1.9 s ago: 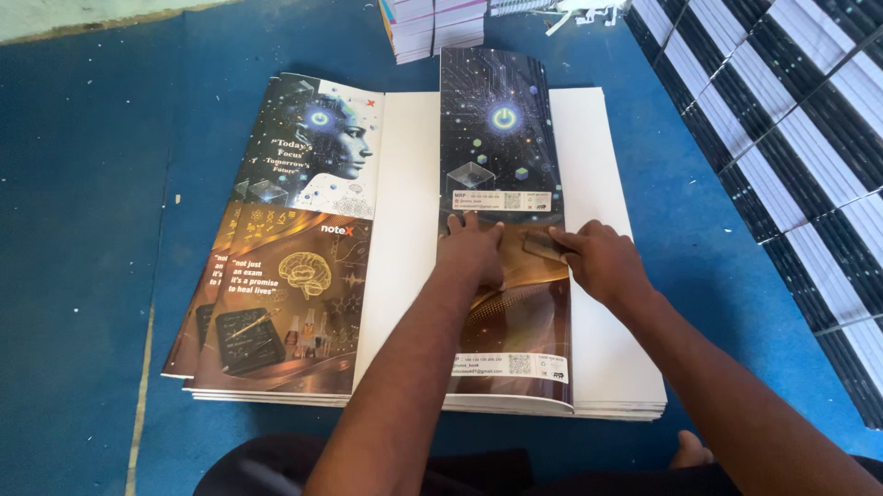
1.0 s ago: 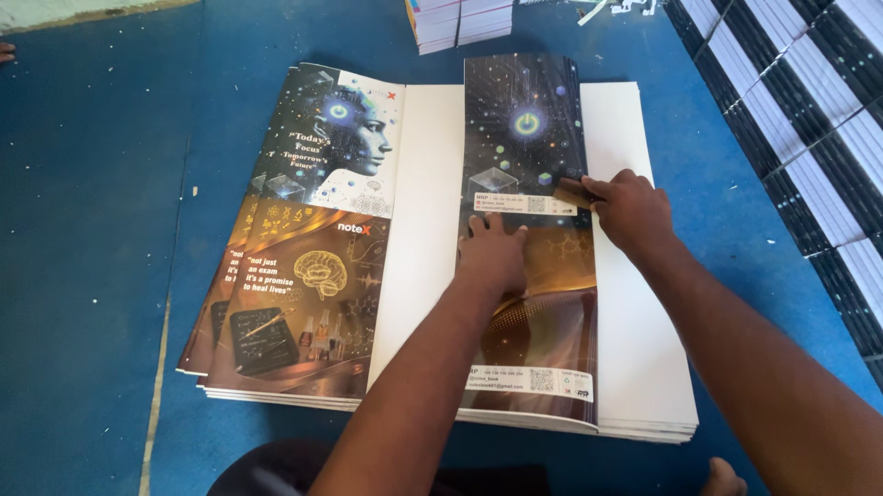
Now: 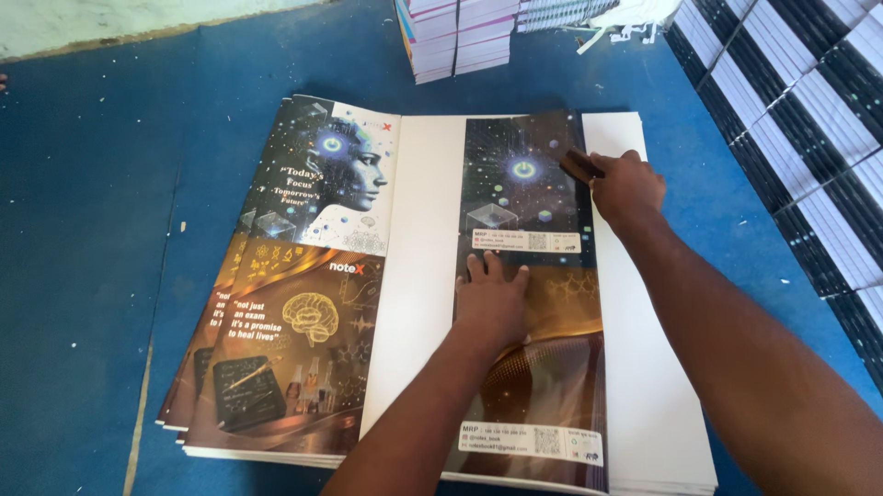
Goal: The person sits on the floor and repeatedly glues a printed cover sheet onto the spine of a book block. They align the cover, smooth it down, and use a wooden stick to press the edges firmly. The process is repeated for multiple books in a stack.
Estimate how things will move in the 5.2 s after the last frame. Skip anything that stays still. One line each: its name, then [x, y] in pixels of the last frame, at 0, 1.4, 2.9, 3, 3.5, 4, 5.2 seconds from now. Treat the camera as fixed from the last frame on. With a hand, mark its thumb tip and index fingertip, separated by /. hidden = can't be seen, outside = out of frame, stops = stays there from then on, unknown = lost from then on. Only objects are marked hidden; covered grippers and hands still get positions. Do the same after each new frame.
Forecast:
dark wooden stick: [586, 169] [578, 129] [585, 270] [587, 277] [595, 308] [596, 318] [594, 348]
left hand: [524, 339]/[524, 265] [523, 336]/[521, 262] [530, 334]/[526, 256] [529, 335]/[525, 256] [529, 331]/[527, 255] [525, 328]/[529, 287] [524, 348]/[530, 287]
right hand: [593, 182]/[591, 156] [585, 147]/[574, 116] [596, 270]/[581, 246] [599, 277]/[582, 252] [606, 309]/[589, 279] [602, 321]/[589, 286] [609, 341]/[588, 317]

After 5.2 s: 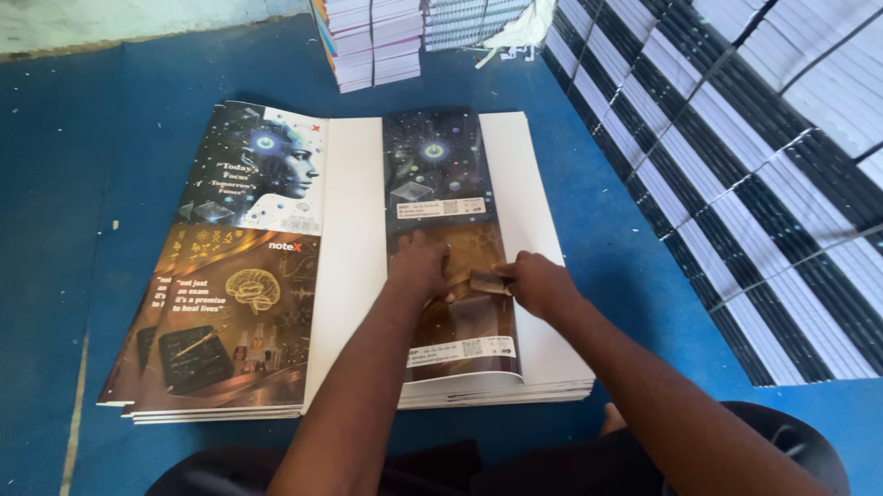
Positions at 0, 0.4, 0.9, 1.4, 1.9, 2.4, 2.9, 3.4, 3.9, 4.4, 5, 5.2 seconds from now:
dark wooden stick: [497, 284] [504, 310] [508, 344] [514, 372] [544, 368] [604, 291] [615, 300] [627, 309] stops
printed notebook cover sheet: [444, 231] [448, 235] [445, 236] [446, 235] [448, 231] [449, 232] [449, 234] [450, 235] [441, 236] [430, 225] [365, 194] [331, 211]
left hand: [447, 300]/[448, 251] [447, 306]/[449, 252] [449, 306]/[447, 248] [449, 304]/[447, 244] [453, 303]/[450, 243] [449, 305]/[451, 244] [449, 305]/[450, 246] [440, 296]/[440, 277] [523, 326]/[477, 273] [477, 299]/[458, 283] [334, 278]/[322, 214] [289, 265]/[268, 214]
right hand: [511, 285]/[495, 270] [513, 313]/[499, 293] [515, 350]/[498, 329] [527, 370]/[507, 358] [533, 371]/[523, 359] [604, 284]/[608, 263] [579, 277]/[600, 257] [513, 297]/[520, 289] [526, 268]/[503, 288] [511, 281]/[499, 302] [507, 286]/[502, 307] [507, 288]/[502, 309]

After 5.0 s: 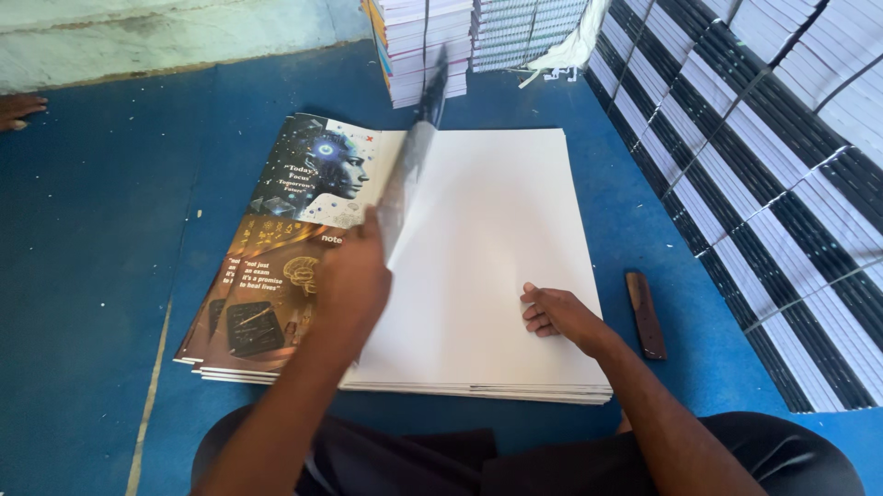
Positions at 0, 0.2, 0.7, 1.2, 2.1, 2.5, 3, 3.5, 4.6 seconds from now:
printed notebook cover sheet: [402, 193] [372, 207] [305, 224] [299, 232] [294, 239] [303, 234] stops
printed notebook cover sheet: [476, 248] [476, 248] [476, 248] [476, 248] [473, 247] [478, 244] [491, 244] [521, 248] [522, 249]
left hand: [370, 261]/[364, 206] [333, 248]/[319, 205] [264, 258]/[239, 217] [257, 286]/[243, 245] [286, 290]/[258, 264] [337, 274]/[329, 263] [373, 284]/[372, 278] [417, 297]/[415, 278] [435, 299]/[429, 276]
right hand: [526, 284]/[522, 306] [526, 287]/[522, 308] [526, 291]/[522, 312] [540, 306]/[543, 302] [559, 302]/[605, 288] [579, 282]/[592, 278] [594, 281]/[612, 262] [622, 269]/[637, 246] [548, 266]/[537, 233]

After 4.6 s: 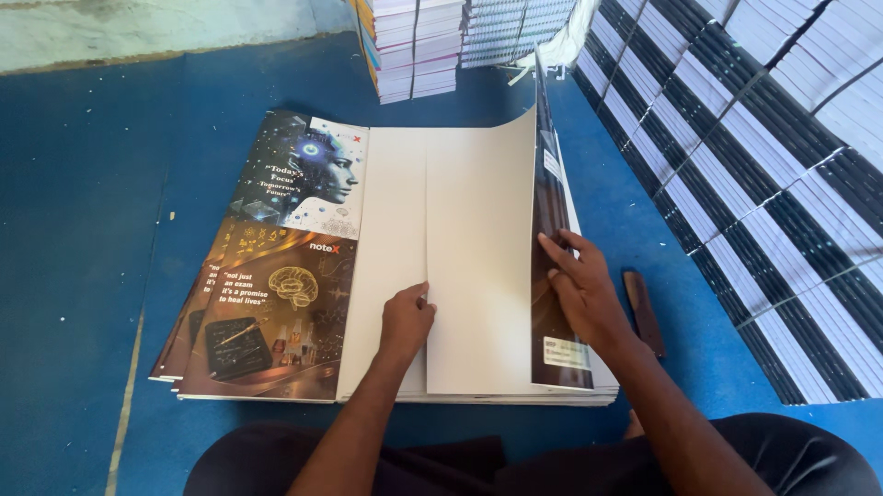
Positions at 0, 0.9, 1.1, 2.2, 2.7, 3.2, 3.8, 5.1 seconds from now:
printed notebook cover sheet: [524, 255] [510, 237] [505, 234] [491, 240] [488, 243] stops
left hand: [432, 307]/[425, 283] [431, 307]/[425, 288] [433, 308]/[433, 288] [447, 287]/[436, 291] [441, 292]/[423, 286] [437, 294]/[422, 281] [433, 294]/[419, 278] [460, 288]/[465, 241]
right hand: [555, 274]/[542, 239] [490, 304]/[517, 232] [480, 308]/[504, 240] [502, 249]/[531, 200] [494, 255]/[521, 210] [490, 260]/[516, 212] [488, 263]/[514, 215] [487, 270]/[506, 224]

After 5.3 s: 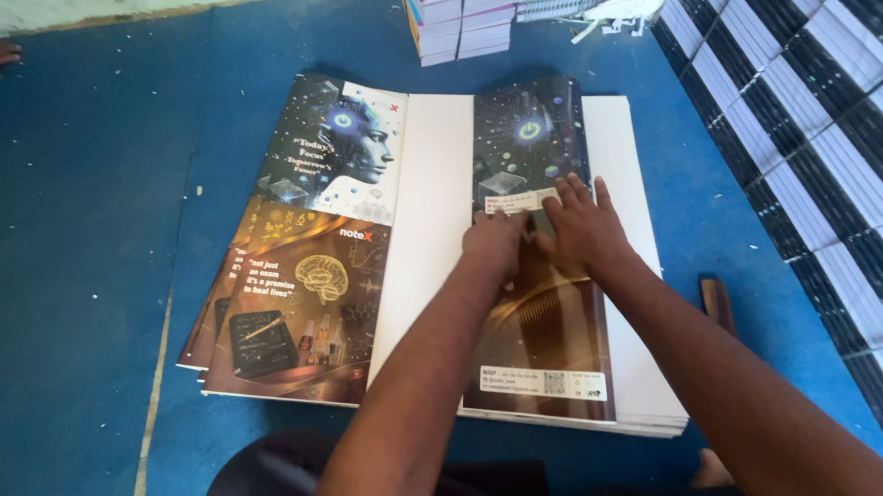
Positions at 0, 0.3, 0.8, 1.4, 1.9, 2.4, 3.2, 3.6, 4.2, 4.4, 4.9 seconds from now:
dark wooden stick: [719, 314] [719, 314] [719, 314] [719, 314] [719, 314] [728, 327] [625, 252] [604, 271] [599, 237] [595, 216] [589, 181]
left hand: [511, 276]/[524, 211] [505, 283]/[528, 218] [505, 280]/[527, 223] [505, 285]/[526, 223] [519, 280]/[537, 229] [526, 294]/[537, 231] stops
right hand: [536, 234]/[555, 201] [538, 229]/[553, 184] [535, 233]/[548, 193] [569, 215]/[570, 193] [651, 258]/[667, 241] [703, 324]/[725, 314] [618, 261]/[599, 233] [604, 282]/[580, 249] [601, 254]/[584, 224] [599, 235]/[582, 207] [597, 206]/[582, 178]

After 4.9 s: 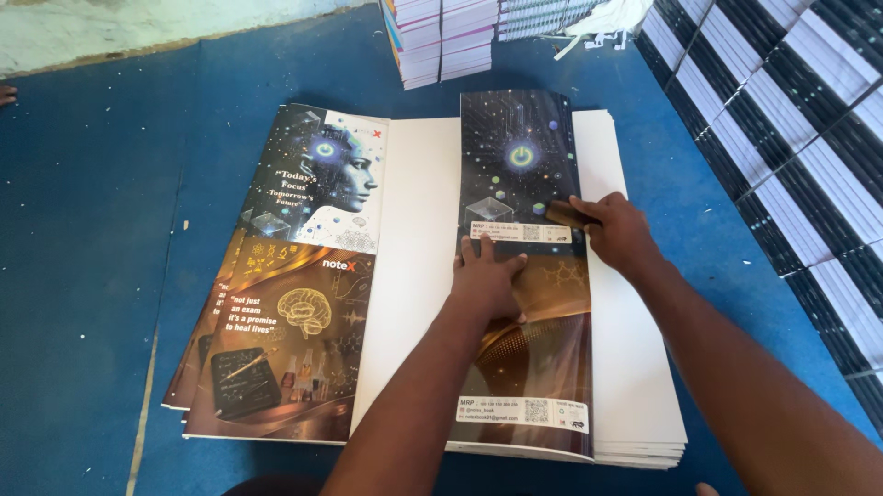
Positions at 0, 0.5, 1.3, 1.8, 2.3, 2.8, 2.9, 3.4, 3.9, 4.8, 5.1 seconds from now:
dark wooden stick: [574, 216] [573, 187] [575, 142] [577, 123] [572, 113] [564, 166] [564, 178] [570, 232] [578, 274] [581, 297] [581, 297]
left hand: [520, 323]/[526, 255] [522, 320]/[526, 251] [522, 318]/[524, 249] [520, 315]/[522, 247] [519, 311]/[522, 246] [523, 312]/[523, 245] [523, 311]/[523, 244] [527, 309]/[526, 240] [527, 304]/[528, 239] [526, 304]/[528, 256] [523, 340]/[529, 262]
right hand: [590, 229]/[572, 200] [588, 201]/[574, 169] [584, 158]/[580, 127] [582, 142]/[583, 112] [586, 132]/[575, 108] [581, 178]/[563, 158] [582, 190]/[565, 167] [589, 239]/[569, 217] [596, 279]/[575, 253] [586, 301]/[576, 272] [590, 299]/[575, 275]

